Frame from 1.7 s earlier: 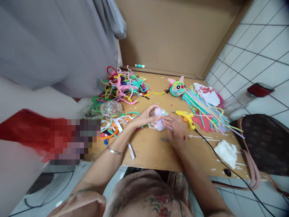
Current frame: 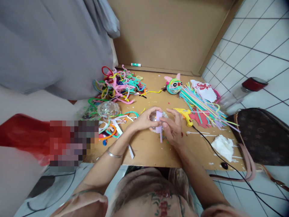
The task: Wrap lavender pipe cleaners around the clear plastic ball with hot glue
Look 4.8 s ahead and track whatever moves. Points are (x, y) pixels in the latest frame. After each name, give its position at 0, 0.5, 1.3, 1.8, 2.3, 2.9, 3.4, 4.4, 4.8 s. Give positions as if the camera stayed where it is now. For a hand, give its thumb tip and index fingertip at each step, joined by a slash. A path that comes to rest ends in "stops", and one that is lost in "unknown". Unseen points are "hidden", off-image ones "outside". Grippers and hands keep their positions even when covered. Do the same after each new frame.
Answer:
left hand: (161, 124)/(162, 114) (161, 125)/(161, 113) (161, 125)/(158, 114) (160, 127)/(160, 111) (162, 130)/(162, 109) (160, 128)/(160, 107) (161, 131)/(161, 108) (159, 119)/(156, 107) (159, 118)/(156, 107)
right hand: (164, 124)/(159, 119) (164, 121)/(160, 116) (167, 120)/(162, 117) (161, 123)/(156, 116) (169, 112)/(158, 113) (179, 110)/(172, 115) unknown

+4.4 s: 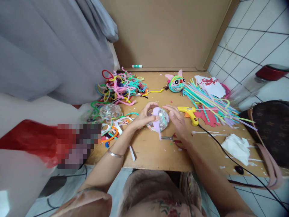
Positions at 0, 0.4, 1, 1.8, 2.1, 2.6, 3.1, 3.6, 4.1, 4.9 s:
left hand: (159, 118)/(157, 106) (159, 117)/(156, 106) (157, 114)/(155, 106) (157, 113)/(155, 107) (157, 114)/(155, 106) (158, 114)/(156, 109) (158, 114)/(157, 110) (159, 113)/(155, 108) (158, 111)/(157, 111) (165, 132)/(162, 111)
right hand: (171, 111)/(161, 109) (167, 114)/(160, 112) (162, 125)/(157, 125) (161, 125)/(158, 126) (161, 126)/(158, 127) (162, 126)/(157, 126) (161, 127)/(156, 126) (161, 126)/(157, 124) (162, 126)/(157, 124) (165, 121)/(163, 118)

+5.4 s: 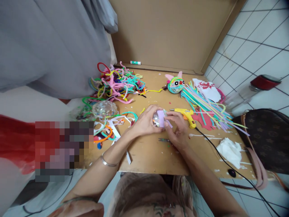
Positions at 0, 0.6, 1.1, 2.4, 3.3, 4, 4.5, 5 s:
yellow hot glue gun: (186, 115) (186, 115) (186, 115) (186, 115) (186, 115) (186, 115) (185, 113) (188, 106)
right hand: (166, 123)/(164, 120) (167, 124)/(165, 121) (166, 124)/(163, 122) (164, 123)/(162, 121) (163, 122)/(162, 120) (164, 122)/(161, 121) (181, 115)/(192, 115) (186, 112)/(193, 109)

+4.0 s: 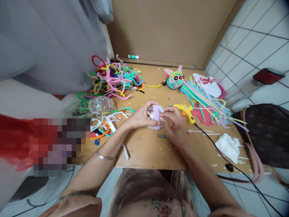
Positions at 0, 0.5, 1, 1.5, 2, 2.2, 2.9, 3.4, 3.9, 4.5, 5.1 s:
yellow hot glue gun: (186, 110) (184, 109) (187, 101) (180, 103) (181, 102) (181, 102) (181, 103) (181, 103) (181, 103) (185, 106) (183, 111)
right hand: (162, 118)/(159, 117) (180, 111)/(191, 111) (185, 107)/(192, 104) (178, 109)/(186, 105) (179, 110)/(187, 105) (179, 111)/(187, 106) (180, 111)/(187, 106) (180, 111)/(187, 106) (179, 110)/(187, 105) (183, 111)/(188, 109) (169, 110)/(170, 101)

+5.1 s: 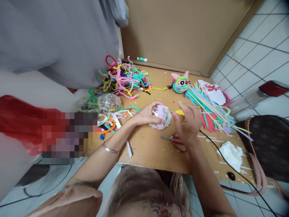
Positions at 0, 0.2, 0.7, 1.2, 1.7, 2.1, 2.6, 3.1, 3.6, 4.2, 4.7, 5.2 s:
left hand: (163, 123)/(163, 108) (162, 122)/(162, 108) (163, 122)/(162, 107) (162, 121)/(162, 107) (161, 121)/(162, 107) (161, 122)/(162, 107) (162, 123)/(161, 108) (162, 120)/(161, 107) (163, 114)/(161, 107) (164, 115)/(161, 107) stops
right hand: (175, 112)/(176, 104) (166, 113)/(162, 110) (168, 116)/(167, 116) (165, 119)/(165, 121) (165, 120)/(163, 121) (164, 120)/(163, 121) (164, 120)/(163, 122) (164, 119)/(162, 122) (164, 120)/(162, 123) (163, 121)/(161, 123) (160, 122)/(161, 122) (160, 121)/(167, 102)

